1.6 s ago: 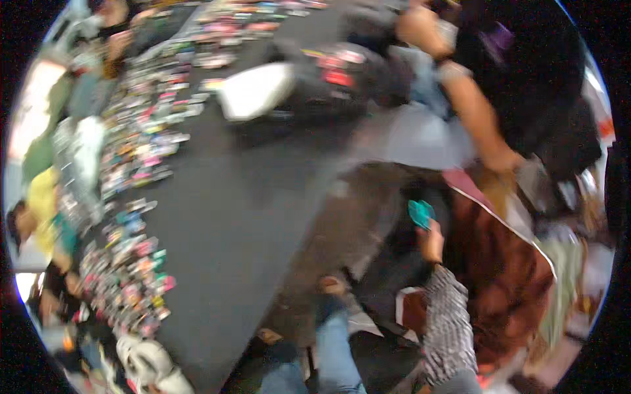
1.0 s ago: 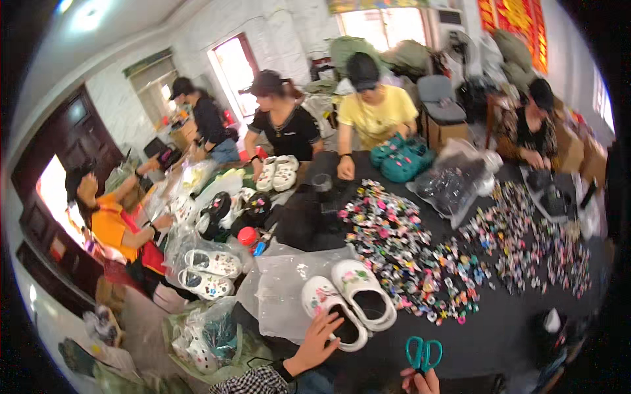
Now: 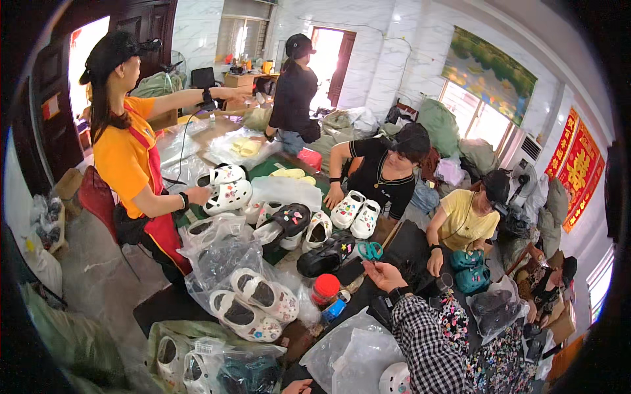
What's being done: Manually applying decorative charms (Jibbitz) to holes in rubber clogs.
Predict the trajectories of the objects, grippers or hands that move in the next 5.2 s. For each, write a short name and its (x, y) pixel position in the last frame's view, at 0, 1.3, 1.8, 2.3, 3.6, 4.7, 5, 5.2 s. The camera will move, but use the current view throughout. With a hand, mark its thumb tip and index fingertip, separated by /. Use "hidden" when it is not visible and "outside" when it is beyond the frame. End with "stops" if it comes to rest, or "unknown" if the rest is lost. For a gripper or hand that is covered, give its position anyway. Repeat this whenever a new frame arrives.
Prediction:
teal-handled scissors: (371, 253) (403, 251) (407, 238) (404, 262) (440, 234) stops
left hand: (311, 389)/(311, 381) (316, 381)/(312, 375) (317, 382)/(315, 375) (314, 383)/(311, 376) (313, 380)/(310, 373) outside/(378, 383) outside/(393, 389) outside
right hand: (376, 263)/(368, 261) (389, 268)/(382, 269) (386, 265)/(381, 265) (386, 276)/(378, 278) (390, 258)/(381, 262) outside outside outside

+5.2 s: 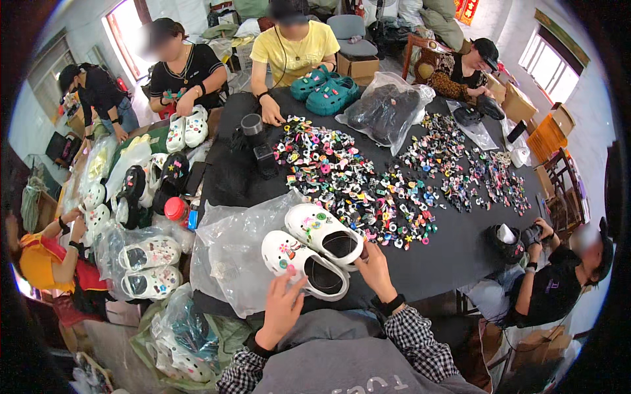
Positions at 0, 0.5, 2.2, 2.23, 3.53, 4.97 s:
white clog with red and pink charms: (303, 264) (303, 264) (275, 254) (273, 253) (270, 260) (271, 262)
white clog with green charms: (324, 235) (325, 233) (313, 236) (311, 239) (310, 261) (307, 259)
small dark-and-white charm: hidden hidden (265, 235) (265, 235) (265, 235) (264, 258)
left hand: (300, 293)/(305, 276) (330, 298)/(336, 279) (274, 278)/(253, 257) (273, 277)/(252, 256) (269, 263)/(273, 256) (264, 280)/(265, 278)
right hand: (355, 258)/(361, 246) (332, 256)/(332, 246) (313, 287)/(317, 266) (307, 296)/(310, 272) (326, 284)/(321, 258) (277, 271)/(288, 272)

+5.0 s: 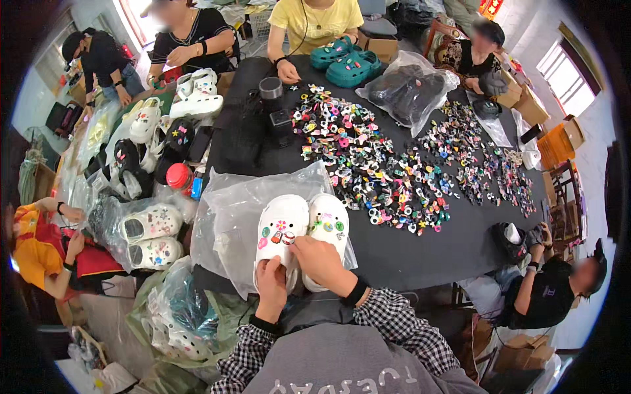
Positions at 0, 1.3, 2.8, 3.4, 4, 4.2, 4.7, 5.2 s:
small dark-and-white charm: (290, 238) (343, 224) (298, 225) (338, 206) (390, 186) hidden hidden hidden
left hand: (275, 257)/(275, 255) (278, 249)/(278, 240) (315, 255)/(296, 235) (310, 254)/(295, 240) (308, 253)/(292, 235) (307, 252)/(290, 235) (310, 253)/(292, 234) (305, 274)/(293, 251)
right hand: (291, 249)/(302, 250) (356, 224)/(348, 228) (313, 230)/(316, 225) (353, 200)/(349, 202) (386, 195)/(393, 184) (355, 215)/(353, 207) (339, 225)/(335, 218) (231, 180)/(228, 179)

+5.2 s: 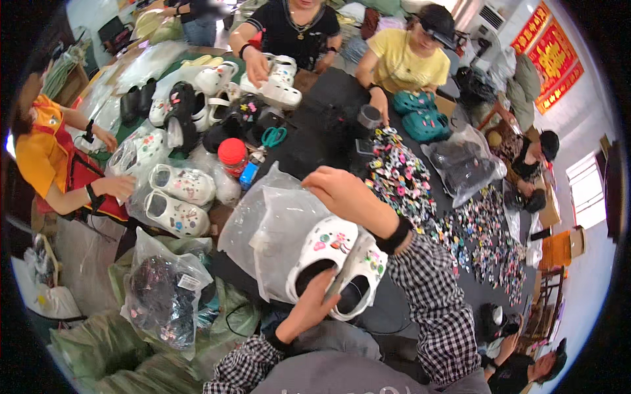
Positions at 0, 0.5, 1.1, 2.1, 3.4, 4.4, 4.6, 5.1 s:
teal-handled scissors: (271, 139) (273, 138) (271, 136) (411, 375) hidden hidden hidden hidden
white clog with red and pink charms: (321, 256) (322, 256) (322, 256) (322, 256) (322, 256) (330, 246) stops
left hand: (338, 297)/(333, 273) (278, 294)/(279, 282) (277, 290)/(277, 279) (350, 309)/(353, 301) (387, 337)/(392, 326) (330, 272)/(327, 253) (339, 267)/(332, 252) (347, 274)/(339, 254)
right hand: (315, 190)/(310, 187) (269, 162)/(264, 160) (265, 155)/(266, 154) (403, 383)/(403, 382) (426, 369)/(423, 365) (386, 283)/(390, 271) (374, 278)/(384, 264) (369, 278)/(383, 267)

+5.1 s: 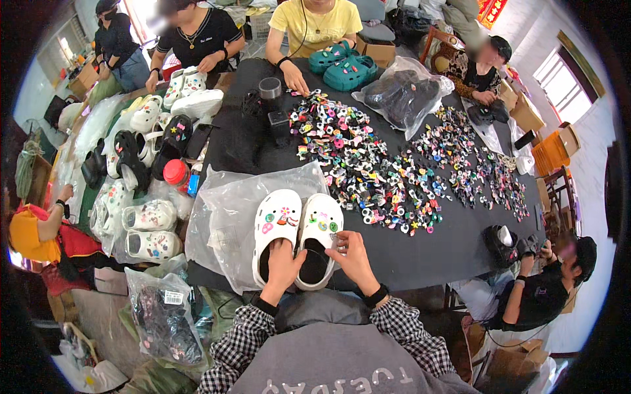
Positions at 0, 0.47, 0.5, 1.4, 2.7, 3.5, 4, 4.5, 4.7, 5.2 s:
pink charm: (267, 228) (267, 228) (267, 228) (267, 228) hidden (300, 197) (386, 184) (395, 189) hidden hidden
left hand: (305, 253)/(291, 236) (301, 253)/(289, 236) (298, 251)/(289, 236) (274, 242)/(278, 233) (278, 241)/(287, 233) (264, 238)/(274, 231) (262, 238)/(275, 231) (283, 235)/(282, 224) stops
right hand: (329, 250)/(341, 234) (329, 252)/(339, 237) (328, 252)/(339, 237) (331, 251)/(342, 235) (277, 227)/(284, 227) (308, 195)/(299, 206) (392, 183)/(387, 190) (401, 190)/(400, 191) (400, 190)/(402, 185) (356, 225)/(354, 221)

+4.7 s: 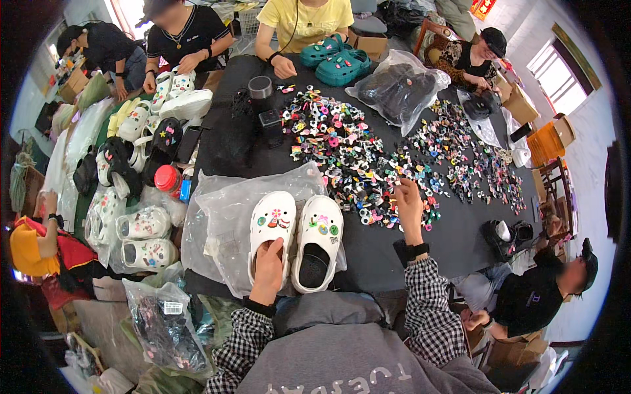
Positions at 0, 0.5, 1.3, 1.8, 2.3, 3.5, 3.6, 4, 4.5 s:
left hand: (280, 240)/(278, 228) (283, 240)/(280, 226) (289, 243)/(286, 231) (290, 243)/(287, 233) (299, 247)/(288, 232) (314, 248)/(302, 234) stops
right hand: (398, 189)/(400, 183) (354, 226)/(351, 222) (338, 242)/(342, 232) (332, 244)/(339, 238) (338, 243)/(338, 236) (342, 227)/(351, 232) (342, 227)/(350, 231) (343, 226)/(347, 229) (347, 226)/(345, 233)

